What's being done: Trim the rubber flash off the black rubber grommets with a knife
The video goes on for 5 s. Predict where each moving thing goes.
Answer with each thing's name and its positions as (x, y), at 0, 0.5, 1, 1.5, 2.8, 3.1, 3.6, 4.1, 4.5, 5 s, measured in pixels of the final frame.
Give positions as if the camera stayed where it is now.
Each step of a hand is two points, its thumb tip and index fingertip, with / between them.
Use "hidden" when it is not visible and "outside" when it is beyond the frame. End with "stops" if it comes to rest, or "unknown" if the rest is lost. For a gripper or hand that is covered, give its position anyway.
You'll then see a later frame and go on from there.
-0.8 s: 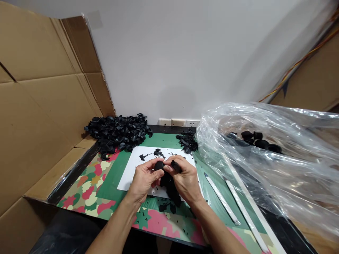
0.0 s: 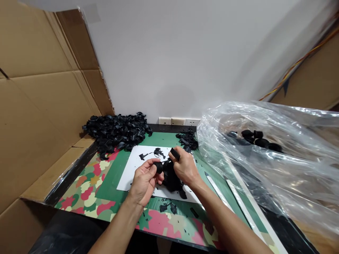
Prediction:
small ribbed black rubber grommet: (158, 167) (159, 168) (157, 168) (154, 165) (153, 165) (156, 167) (153, 162) (156, 166) (148, 168) (147, 172)
black-handled trimming knife: (176, 155) (172, 167) (190, 152) (168, 168) (157, 173) (163, 170) (177, 167) (159, 176) (194, 146) (186, 153)
ragged black rubber molding with flash: (172, 178) (169, 185) (173, 179) (169, 188) (164, 186) (163, 187) (166, 184) (163, 186) (180, 169) (174, 171)
left hand: (160, 163)/(160, 161) (162, 163)/(162, 159) (160, 165)/(159, 162) (159, 165)/(156, 160) (159, 163)/(156, 159) (154, 156)/(150, 160) (151, 157)/(150, 157) (159, 163)/(154, 159) (146, 163)/(147, 162) (142, 166)/(147, 164)
right hand: (171, 154)/(173, 158) (166, 164)/(161, 166) (181, 152)/(183, 158) (161, 170)/(157, 162) (160, 164)/(158, 166) (164, 169)/(162, 170) (166, 162)/(166, 168) (166, 167)/(161, 170) (189, 143)/(189, 146) (180, 150)/(178, 151)

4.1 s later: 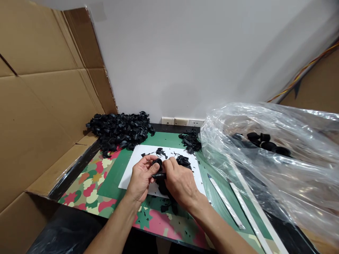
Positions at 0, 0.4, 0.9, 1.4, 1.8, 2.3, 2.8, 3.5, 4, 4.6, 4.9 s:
small ribbed black rubber grommet: (158, 165) (150, 167) (149, 172) (148, 175) (152, 176) (152, 175) (154, 178) (162, 184) (161, 182) (163, 180) (162, 180)
black-handled trimming knife: (161, 176) (198, 147) (189, 153) (209, 164) (203, 173) (197, 176) (196, 173) (177, 184) (178, 181) stops
ragged black rubber molding with flash: (165, 186) (183, 170) (177, 171) (181, 168) stops
left hand: (162, 162)/(157, 159) (148, 162)/(150, 161) (144, 165)/(150, 163) (144, 166)/(151, 167) (148, 169)/(154, 168) (150, 169)/(153, 168) (158, 179)/(156, 169) (167, 192)/(163, 178) (167, 182)/(162, 176) (166, 183)/(168, 178) (164, 179)/(162, 178)
right hand: (168, 167)/(163, 170) (193, 144)/(192, 146) (183, 150)/(181, 151) (200, 158)/(191, 158) (193, 171)/(192, 171) (187, 175)/(183, 177) (185, 172)/(184, 178) (164, 183)/(167, 189) (165, 179)/(168, 186) (168, 175)/(170, 187) (167, 176)/(169, 185)

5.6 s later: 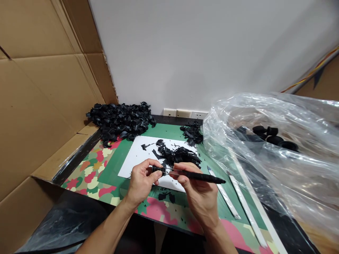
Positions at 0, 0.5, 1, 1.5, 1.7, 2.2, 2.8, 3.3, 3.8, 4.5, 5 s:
small ribbed black rubber grommet: (159, 171) (160, 171) (161, 180) (158, 173) (159, 172) (160, 171) (159, 171) (161, 173) (162, 177) (162, 176) (163, 178)
black-handled trimming knife: (195, 176) (193, 172) (213, 172) (176, 169) (178, 171) (178, 172) (207, 181) (197, 178) (203, 184) (198, 181) (201, 191)
left hand: (162, 171)/(161, 167) (162, 173)/(162, 168) (165, 179)/(164, 175) (163, 176)/(161, 168) (163, 173)/(160, 167) (165, 173)/(161, 167) (163, 174)/(162, 167) (162, 177)/(165, 169) (163, 179)/(165, 173) (163, 179)/(165, 173) (164, 181)/(166, 175)
right hand: (179, 174)/(177, 167) (176, 171)/(173, 170) (191, 162)/(189, 163) (163, 170)/(164, 180) (164, 169)/(164, 178) (166, 170)/(165, 178) (191, 177)/(184, 169) (179, 175)/(176, 173) (185, 174)/(181, 172) (179, 179)/(176, 179) (184, 177)/(180, 175)

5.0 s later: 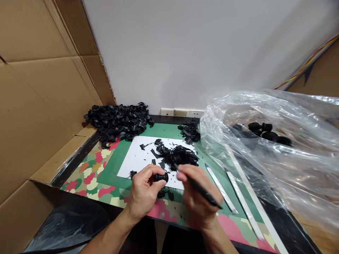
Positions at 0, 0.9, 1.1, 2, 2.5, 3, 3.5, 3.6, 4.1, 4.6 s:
black-handled trimming knife: (198, 188) (198, 168) (198, 168) (198, 179) (193, 197) (201, 180) (198, 183) (194, 199) (209, 177) (204, 178)
left hand: (162, 179)/(164, 174) (166, 185)/(168, 169) (165, 185)/(167, 169) (166, 184)/(165, 175) (169, 185)/(166, 177) (165, 183)/(164, 175) stops
right hand: (181, 175)/(178, 173) (187, 167)/(182, 165) (186, 166)/(181, 165) (181, 177)/(177, 177) (179, 181)/(174, 180) (185, 178)/(180, 178) (179, 182)/(175, 181) (173, 186)/(169, 185) (192, 172)/(187, 172) (189, 177)/(183, 176)

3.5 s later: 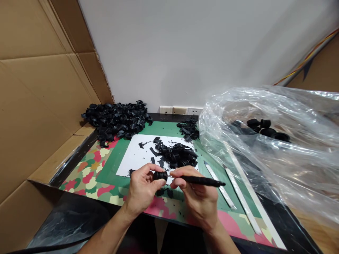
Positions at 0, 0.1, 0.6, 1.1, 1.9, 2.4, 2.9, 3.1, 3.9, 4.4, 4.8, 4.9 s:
black-handled trimming knife: (196, 180) (192, 197) (207, 174) (202, 176) (192, 175) (211, 174) (194, 175) (196, 174) (205, 187) (176, 172) (176, 176) (179, 175)
right hand: (177, 180)/(173, 179) (171, 184)/(167, 183) (190, 170)/(185, 170) (187, 175)/(180, 174) (175, 177)/(170, 176) (193, 169)/(189, 169) (179, 175)/(173, 176) (181, 174)/(176, 174) (184, 176)/(181, 174) (165, 173)/(166, 182) (168, 171)/(168, 180) (167, 172)/(165, 180)

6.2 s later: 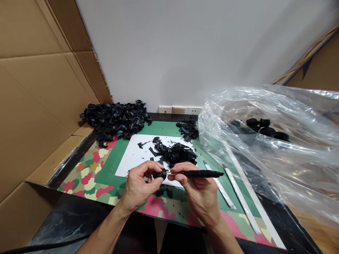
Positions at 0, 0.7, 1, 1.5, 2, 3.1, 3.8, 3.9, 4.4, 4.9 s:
black-handled trimming knife: (194, 174) (188, 170) (176, 172) (178, 173) (179, 172) (177, 170) (201, 168) (199, 169) (186, 168) (186, 169)
left hand: (161, 178)/(161, 173) (163, 178)/(159, 169) (163, 178)/(159, 170) (161, 170)/(159, 171) (160, 169)/(160, 170) (154, 167)/(156, 171) (152, 168)/(155, 172) (152, 168)/(156, 173) (156, 172)/(159, 177) (157, 172)/(161, 178)
right hand: (177, 174)/(173, 173) (177, 167)/(174, 172) (165, 172)/(165, 179) (166, 171)/(166, 176) (167, 170)/(167, 177) (165, 168)/(167, 176) (190, 161)/(178, 165) (184, 161)/(178, 166) (170, 168)/(169, 168) (171, 167)/(169, 171)

